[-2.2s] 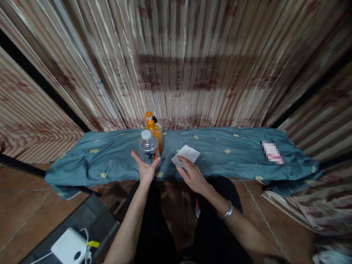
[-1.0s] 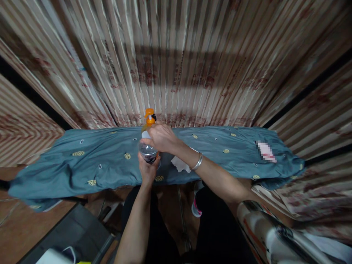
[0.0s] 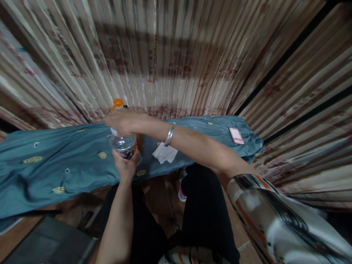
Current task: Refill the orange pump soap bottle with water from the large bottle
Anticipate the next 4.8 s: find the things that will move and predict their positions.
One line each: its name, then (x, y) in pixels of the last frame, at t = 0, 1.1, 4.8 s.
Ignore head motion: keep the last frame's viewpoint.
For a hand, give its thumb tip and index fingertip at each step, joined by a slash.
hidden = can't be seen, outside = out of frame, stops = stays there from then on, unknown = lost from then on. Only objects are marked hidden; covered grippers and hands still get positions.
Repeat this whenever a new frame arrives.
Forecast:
white bottle cap: (114, 131) (206, 146) (205, 135)
orange soap bottle: (137, 139) (137, 139) (167, 126)
orange pump head with tube: (118, 104) (118, 104) (168, 112)
right hand: (122, 131)/(113, 133) (204, 150)/(204, 146) (164, 123)/(162, 120)

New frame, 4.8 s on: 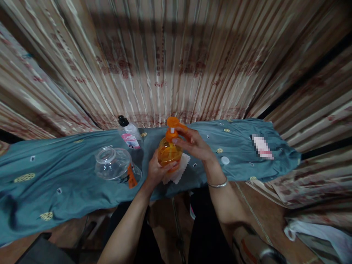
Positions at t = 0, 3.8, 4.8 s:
orange pump head with tube: (172, 130) (208, 147) (209, 150)
left hand: (176, 161)/(166, 149) (167, 153)/(164, 147) (173, 159)/(160, 143)
right hand: (167, 142)/(166, 133) (209, 152)/(204, 147) (185, 161)/(188, 142)

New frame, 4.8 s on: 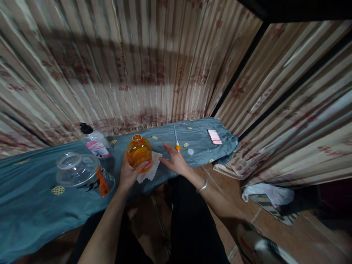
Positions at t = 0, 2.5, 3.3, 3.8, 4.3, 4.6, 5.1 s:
large clear plastic water bottle: (85, 172) (95, 171) (100, 170) (105, 163) (113, 160) (114, 163) (110, 166)
orange soap bottle: (139, 153) (140, 157) (140, 157) (144, 153) (148, 145) stops
left hand: (146, 160)/(132, 148) (84, 184)/(91, 178) (81, 188)/(97, 179) (81, 178)/(96, 172) (87, 174)/(99, 170) (83, 176)/(95, 174) (74, 181)/(86, 178)
right hand: (158, 160)/(158, 143) (74, 189)/(91, 158) (118, 174)/(139, 139) (137, 166)/(143, 145) (141, 158)/(150, 144) (144, 157)/(152, 142) (140, 160)/(149, 143)

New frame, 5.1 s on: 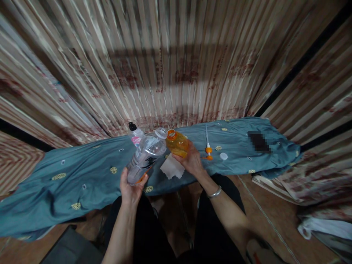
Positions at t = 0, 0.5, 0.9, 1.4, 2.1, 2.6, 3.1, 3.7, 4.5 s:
large clear plastic water bottle: (146, 157) (143, 158) (144, 159) (143, 159) (132, 162) stops
orange soap bottle: (178, 144) (174, 148) (174, 150) (174, 149) (173, 151) (173, 149) stops
left hand: (123, 164)/(131, 164) (121, 167)/(125, 165) (122, 168)/(126, 166) (122, 168)/(126, 166) (113, 171)/(116, 167) (114, 169)/(114, 165) (115, 167)/(113, 163) (116, 171)/(110, 164) (123, 173)/(112, 165)
right hand: (170, 156)/(180, 141) (166, 160)/(174, 147) (168, 162)/(172, 147) (168, 161)/(171, 148) (169, 163)/(172, 150) (169, 161)/(171, 148) stops

